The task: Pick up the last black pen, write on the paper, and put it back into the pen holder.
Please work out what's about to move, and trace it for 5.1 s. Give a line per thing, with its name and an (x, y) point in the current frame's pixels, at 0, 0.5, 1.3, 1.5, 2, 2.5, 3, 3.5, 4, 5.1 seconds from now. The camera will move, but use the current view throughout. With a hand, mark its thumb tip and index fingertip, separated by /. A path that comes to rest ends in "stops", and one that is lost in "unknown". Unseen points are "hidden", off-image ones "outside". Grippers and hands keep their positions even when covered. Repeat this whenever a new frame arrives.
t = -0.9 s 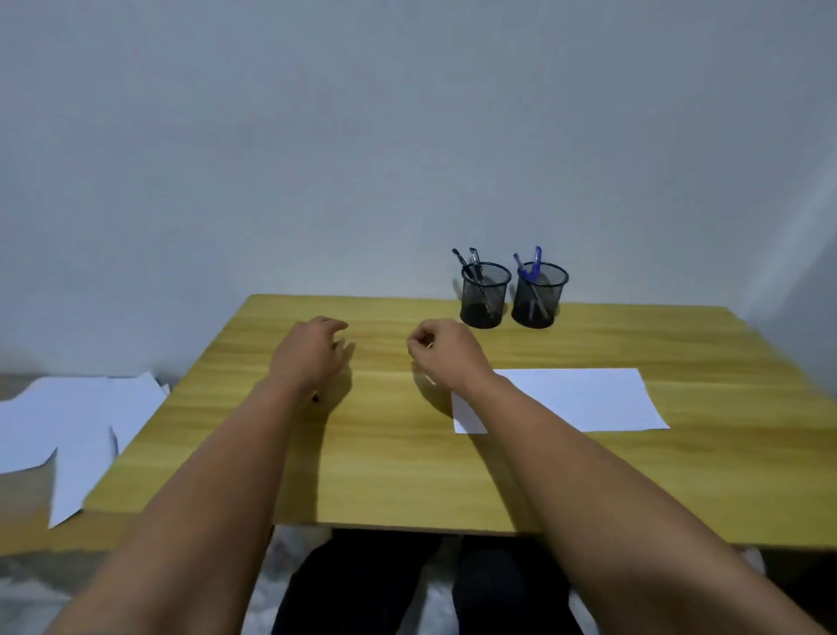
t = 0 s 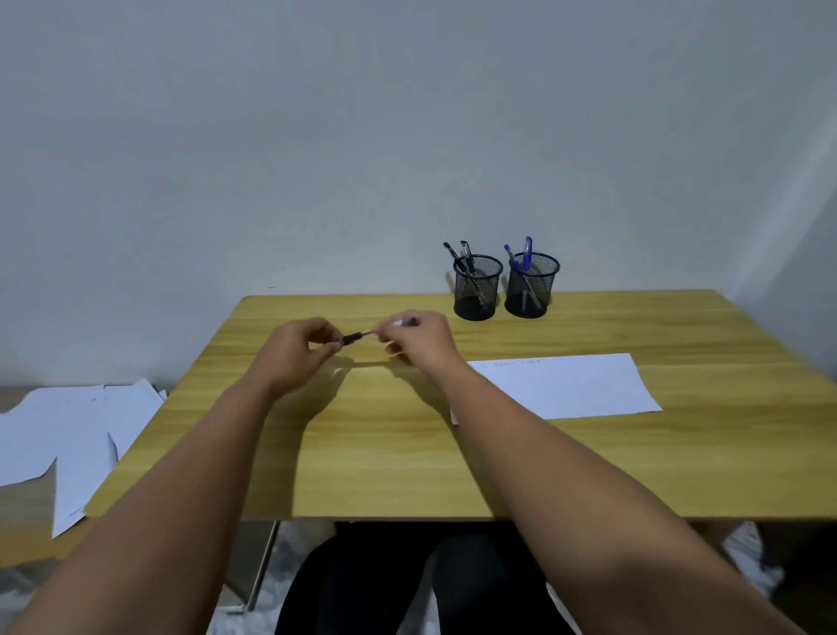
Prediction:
black pen with clear barrel: (371, 333) (534, 308) (639, 326) (614, 321) (591, 341) (586, 344) (583, 344) (581, 345) (587, 342) (591, 341)
black pen cap: (336, 343) (494, 325) (405, 359) (388, 366) stops
left hand: (338, 346)/(340, 346) (493, 318)/(483, 360) (423, 367)/(410, 360) (479, 381)/(470, 361) (469, 389)/(465, 366) stops
right hand: (377, 333)/(380, 334) (531, 295)/(518, 309) (619, 314)/(609, 326) (581, 308)/(581, 325) (549, 330)/(560, 357) (547, 341)/(564, 365) (548, 342)/(563, 366) (550, 345)/(564, 366) (558, 345)/(574, 365) (563, 345)/(581, 362)

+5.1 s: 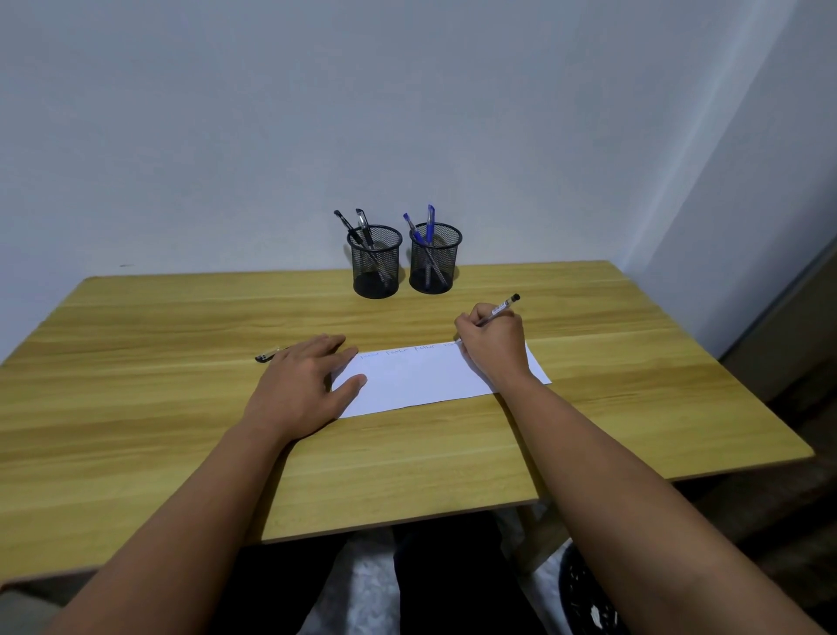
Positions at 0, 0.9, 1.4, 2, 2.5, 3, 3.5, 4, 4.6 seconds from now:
black pen with clear barrel: (489, 317) (489, 315) (506, 313) (497, 308) (457, 303) (398, 318) (378, 328) (393, 345) (392, 190)
black pen cap: (265, 357) (265, 357) (265, 357) (265, 357) (273, 356) (303, 343) (328, 332) (357, 331) (394, 148)
left hand: (358, 378)/(354, 352) (358, 378)/(354, 352) (358, 378)/(353, 353) (358, 379)/(351, 352) (275, 360)/(271, 353) (295, 343)/(305, 340) (324, 332)/(333, 325) (344, 316)/(354, 306) (388, 265)/(338, 235)
right hand: (463, 322)/(481, 339) (467, 327)/(487, 333) (483, 320)/(492, 331) (463, 303)/(474, 328) (439, 294)/(433, 299) (397, 313)/(391, 317) (382, 326)/(376, 326) (391, 349)/(388, 350) (391, 190)/(394, 194)

